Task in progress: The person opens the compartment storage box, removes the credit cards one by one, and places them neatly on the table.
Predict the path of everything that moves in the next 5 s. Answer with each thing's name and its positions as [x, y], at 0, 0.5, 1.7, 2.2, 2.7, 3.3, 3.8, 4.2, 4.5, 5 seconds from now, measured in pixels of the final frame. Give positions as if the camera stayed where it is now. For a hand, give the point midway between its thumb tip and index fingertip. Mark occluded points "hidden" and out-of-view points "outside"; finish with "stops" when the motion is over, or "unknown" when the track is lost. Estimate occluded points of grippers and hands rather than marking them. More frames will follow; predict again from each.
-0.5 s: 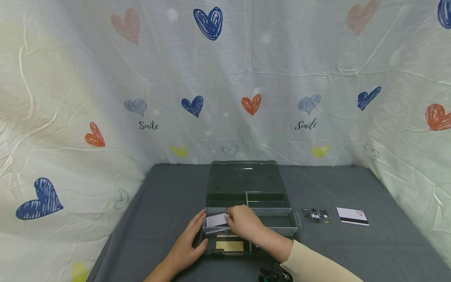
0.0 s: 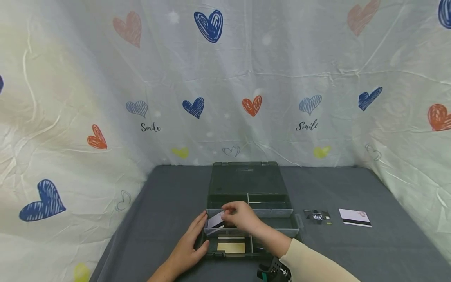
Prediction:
white card with black magnetic stripe: [219, 220] [219, 220] [239, 214] [257, 218] [282, 224] [309, 234] [331, 240] [331, 246] stops
right hand: [220, 214] [219, 215] [249, 206] [269, 209] [292, 215] [317, 227] [341, 234] [341, 239] [338, 242] [335, 245]

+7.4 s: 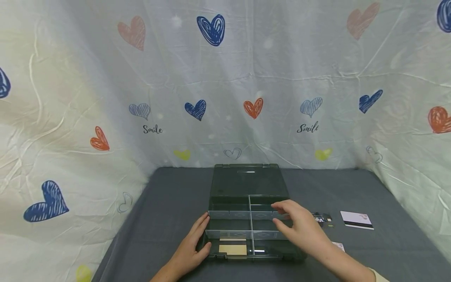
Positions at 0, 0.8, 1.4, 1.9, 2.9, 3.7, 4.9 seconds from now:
gold card with black magnetic stripe: [233, 247] [233, 247] [221, 250] [220, 247] [222, 246] [221, 244] [221, 240]
right hand: [270, 215] [232, 232] [217, 249] [218, 246] [227, 247] [223, 245] [222, 234]

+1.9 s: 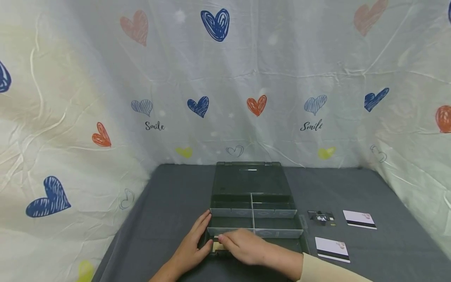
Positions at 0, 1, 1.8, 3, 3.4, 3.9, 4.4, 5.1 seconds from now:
gold card with black magnetic stripe: [221, 245] [223, 244] [223, 242] [222, 238] [230, 235] [244, 232] [260, 230] [285, 233]
right hand: [220, 244] [229, 245] [225, 243] [224, 232] [236, 230] [253, 225] [269, 224] [294, 225]

